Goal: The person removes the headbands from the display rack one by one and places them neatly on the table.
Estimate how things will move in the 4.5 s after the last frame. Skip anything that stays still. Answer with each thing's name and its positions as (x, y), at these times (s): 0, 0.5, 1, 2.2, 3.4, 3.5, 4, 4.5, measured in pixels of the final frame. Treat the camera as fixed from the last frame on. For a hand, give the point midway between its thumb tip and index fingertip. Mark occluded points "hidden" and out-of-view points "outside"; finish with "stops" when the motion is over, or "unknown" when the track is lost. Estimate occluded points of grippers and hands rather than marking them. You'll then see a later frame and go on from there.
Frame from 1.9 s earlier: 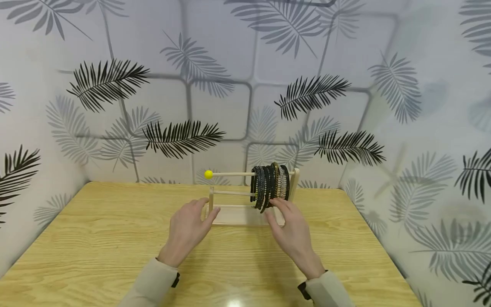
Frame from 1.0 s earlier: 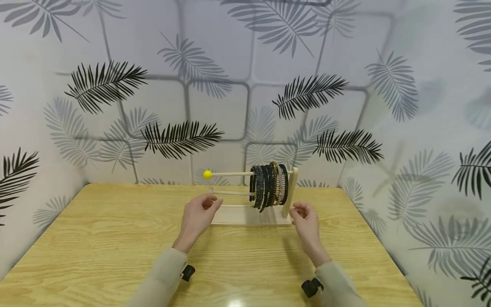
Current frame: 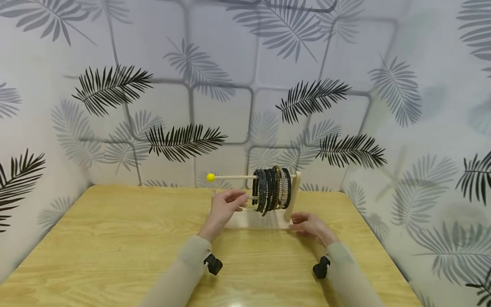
black toothed headband: (259, 187) (259, 187) (259, 185) (257, 186) (228, 186) (226, 186) (216, 186) (213, 186)
left hand: (248, 190) (255, 190) (258, 189) (260, 190) (231, 183) (229, 183) (221, 184) (218, 185)

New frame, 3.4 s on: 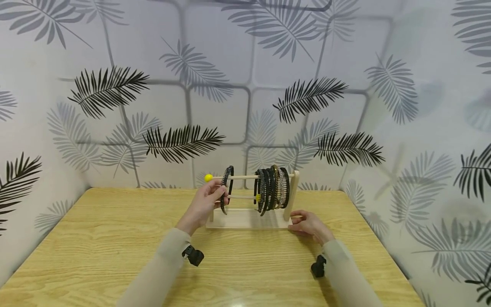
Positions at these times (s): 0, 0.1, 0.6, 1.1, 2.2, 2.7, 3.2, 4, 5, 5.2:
black toothed headband: (226, 187) (224, 187) (214, 187) (211, 187) (194, 183) (185, 188) (174, 191) (155, 196) (134, 203) (130, 203)
left hand: (229, 184) (228, 184) (219, 185) (216, 186) (203, 187) (193, 195) (182, 198) (165, 201) (145, 208) (141, 208)

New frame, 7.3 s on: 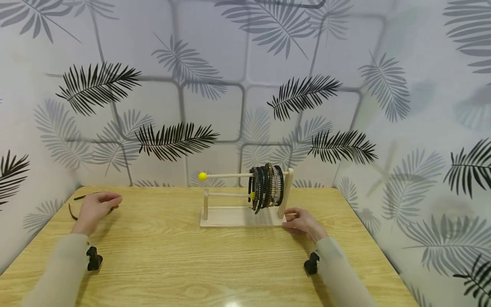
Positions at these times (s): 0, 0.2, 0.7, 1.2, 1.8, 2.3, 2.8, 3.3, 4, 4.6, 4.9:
left hand: (133, 193) (138, 192) (158, 190) (176, 189) (189, 190) (201, 189) (211, 190) (221, 191) (239, 197) (254, 193) (257, 191)

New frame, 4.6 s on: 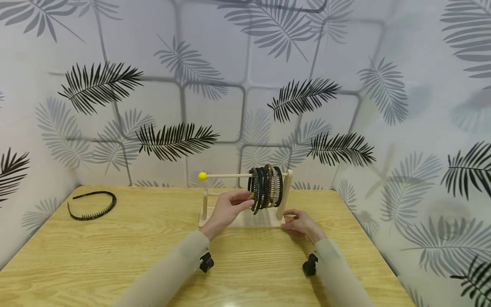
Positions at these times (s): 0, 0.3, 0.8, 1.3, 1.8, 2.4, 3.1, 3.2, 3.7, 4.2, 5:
black patterned toothed headband: (255, 185) (254, 185) (250, 186) (241, 187) (227, 186) (216, 186) (208, 187) (208, 186) (199, 184) (192, 180) (181, 186)
left hand: (253, 193) (257, 192) (254, 192) (247, 191) (233, 190) (221, 190) (215, 187) (214, 187) (208, 185) (203, 185) (193, 192)

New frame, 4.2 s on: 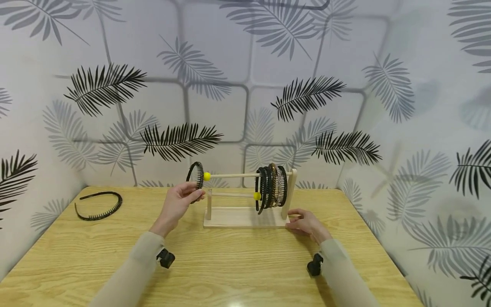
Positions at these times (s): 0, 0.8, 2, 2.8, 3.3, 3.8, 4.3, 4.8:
black patterned toothed headband: (196, 180) (186, 186) (174, 200) (155, 200) (148, 199) (144, 199) stops
left hand: (207, 185) (197, 192) (183, 199) (172, 202) (170, 199) (167, 198) (166, 195) (172, 192)

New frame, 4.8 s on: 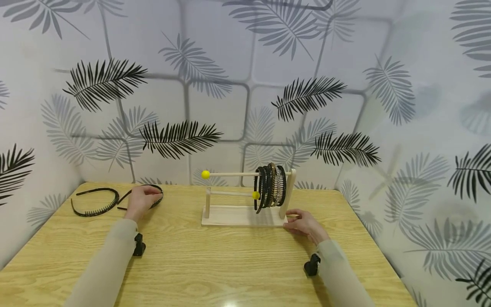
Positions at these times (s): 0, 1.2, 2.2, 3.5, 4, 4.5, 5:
plain black headband: (261, 188) (261, 188) (261, 188) (261, 188) (261, 188) (256, 186) (251, 188)
left hand: (170, 190) (192, 177) (223, 186) (262, 186) (263, 188) (258, 188) (252, 189)

